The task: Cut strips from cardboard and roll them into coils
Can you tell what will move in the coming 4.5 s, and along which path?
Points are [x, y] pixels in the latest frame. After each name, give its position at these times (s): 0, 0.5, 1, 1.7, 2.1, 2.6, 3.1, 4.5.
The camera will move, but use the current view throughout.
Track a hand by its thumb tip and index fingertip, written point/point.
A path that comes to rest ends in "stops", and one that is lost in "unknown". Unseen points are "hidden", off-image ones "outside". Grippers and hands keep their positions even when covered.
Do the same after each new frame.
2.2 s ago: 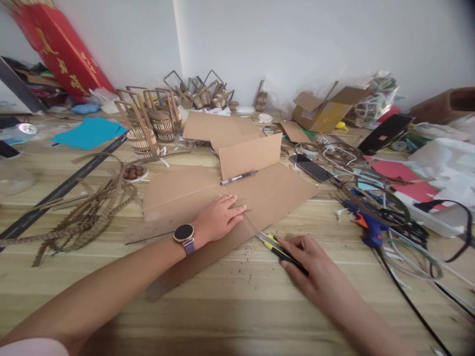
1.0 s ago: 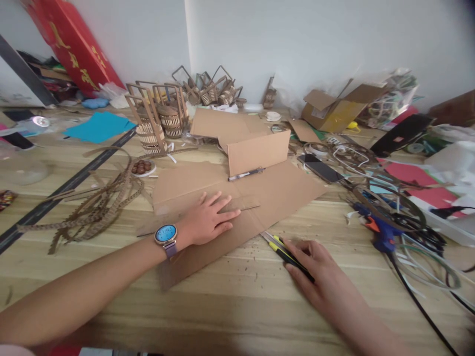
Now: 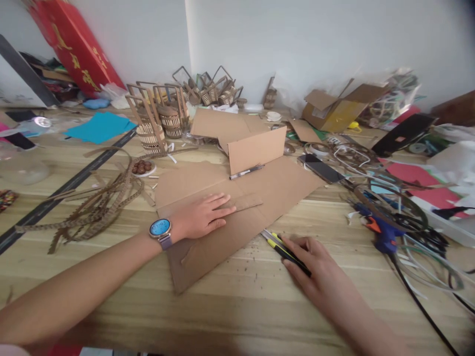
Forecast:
yellow and black utility knife: [285, 252] [280, 265] [267, 270] [250, 278] [243, 283] [233, 292] [217, 308] [257, 279]
left hand: [226, 221]/[235, 209] [226, 220]/[235, 209] [226, 220]/[235, 208] [226, 220]/[235, 208] [226, 219]/[235, 209] [226, 219]/[235, 208] [226, 219]/[236, 208] [172, 266]/[177, 261]
right hand: [288, 258]/[278, 238] [284, 270]/[271, 247] [275, 282]/[261, 257] [262, 294]/[247, 266] [256, 300]/[239, 271] [247, 307]/[228, 278] [238, 326]/[215, 295] [264, 297]/[248, 265]

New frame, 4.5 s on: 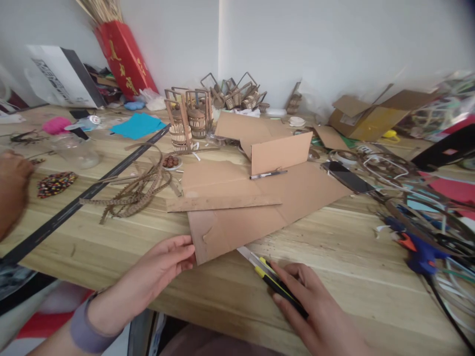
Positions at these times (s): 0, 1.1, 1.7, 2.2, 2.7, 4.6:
large flattened cardboard sheet: [260, 193] [261, 190] [261, 191] [259, 188] [250, 184] [267, 142]
yellow and black utility knife: [272, 278] [268, 271] [269, 276] [275, 222] [270, 202] hidden
left hand: [199, 246]/[201, 245] [205, 246]/[203, 268] [206, 248]/[207, 263] [193, 244]/[199, 255] [200, 226]/[193, 227] [229, 152]/[228, 148]
right hand: [280, 292]/[265, 260] [278, 285]/[263, 254] [278, 289]/[262, 258] [283, 231]/[271, 210] [303, 181]/[300, 175] unknown

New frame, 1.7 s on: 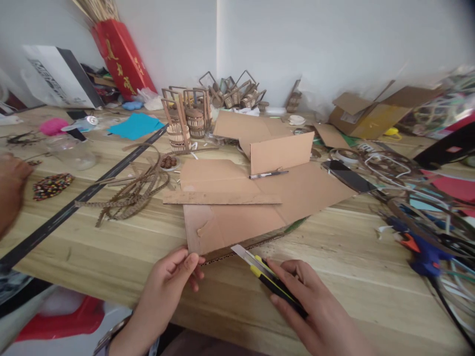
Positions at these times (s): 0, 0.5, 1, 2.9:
large flattened cardboard sheet: [259, 192] [258, 189] [249, 185] [266, 140]
yellow and black utility knife: [269, 278] [275, 223] [270, 202] hidden
left hand: [202, 251]/[205, 266] [190, 247]/[196, 258] [197, 229]/[191, 229] [226, 152]/[225, 148]
right hand: [277, 292]/[261, 261] [282, 233]/[270, 211] [302, 180]/[300, 174] unknown

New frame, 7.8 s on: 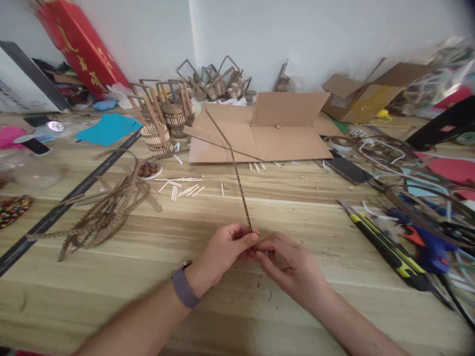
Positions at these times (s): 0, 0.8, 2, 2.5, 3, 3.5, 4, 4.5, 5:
narrow bent cardboard strip with green print: [237, 176] [250, 177] [266, 185] [275, 185] [259, 173] [263, 176] [262, 175] [260, 177] [264, 175]
left hand: [265, 234]/[258, 239] [265, 237]/[261, 247] [256, 252]/[260, 258] [259, 248]/[264, 254] [265, 244]/[268, 251] [262, 241]/[265, 253] [263, 244]/[267, 251] [263, 242]/[264, 257] [266, 239]/[268, 249]
right hand: [260, 251]/[255, 257] [259, 251]/[259, 264] [271, 248]/[268, 254] [270, 249]/[268, 247] [270, 249]/[262, 249] [266, 247]/[258, 250] [269, 244]/[266, 247] [267, 247]/[263, 251] [266, 247]/[262, 247]

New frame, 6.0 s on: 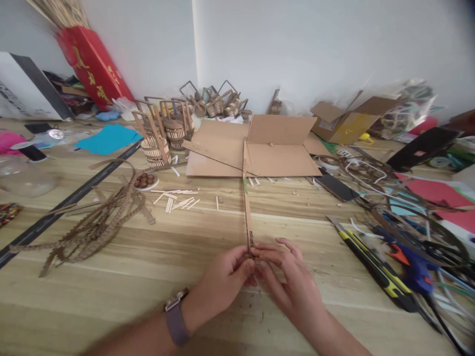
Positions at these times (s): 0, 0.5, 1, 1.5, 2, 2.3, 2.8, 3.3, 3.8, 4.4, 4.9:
narrow bent cardboard strip with green print: [246, 195] [251, 195] [248, 198] [248, 198] [257, 198] [259, 196] [244, 203] [246, 203] [247, 203] [242, 205] [246, 203]
left hand: [261, 260]/[265, 262] [259, 259]/[263, 269] [260, 260]/[265, 262] [256, 257]/[259, 268] [255, 264]/[262, 275] [255, 259]/[256, 276] [253, 258]/[252, 278] [255, 260]/[254, 281] [259, 261]/[257, 282] [258, 266]/[259, 289] [257, 261]/[257, 275]

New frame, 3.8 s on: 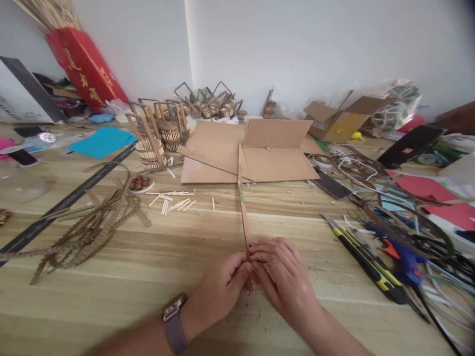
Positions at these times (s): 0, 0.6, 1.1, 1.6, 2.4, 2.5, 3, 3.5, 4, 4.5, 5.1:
narrow bent cardboard strip with green print: [242, 203] [237, 205] [241, 203] [243, 202] [241, 203] [244, 202] [249, 202] [246, 205] [247, 206] [248, 211] [251, 210]
left hand: [254, 260]/[253, 281] [254, 265]/[255, 288] [253, 260]/[253, 274] [252, 259]/[251, 280] [251, 253]/[253, 268] [251, 254]/[252, 269] [251, 256]/[254, 273] [251, 260]/[255, 275] [253, 257]/[258, 264] [257, 262]/[260, 276] [255, 259]/[260, 265]

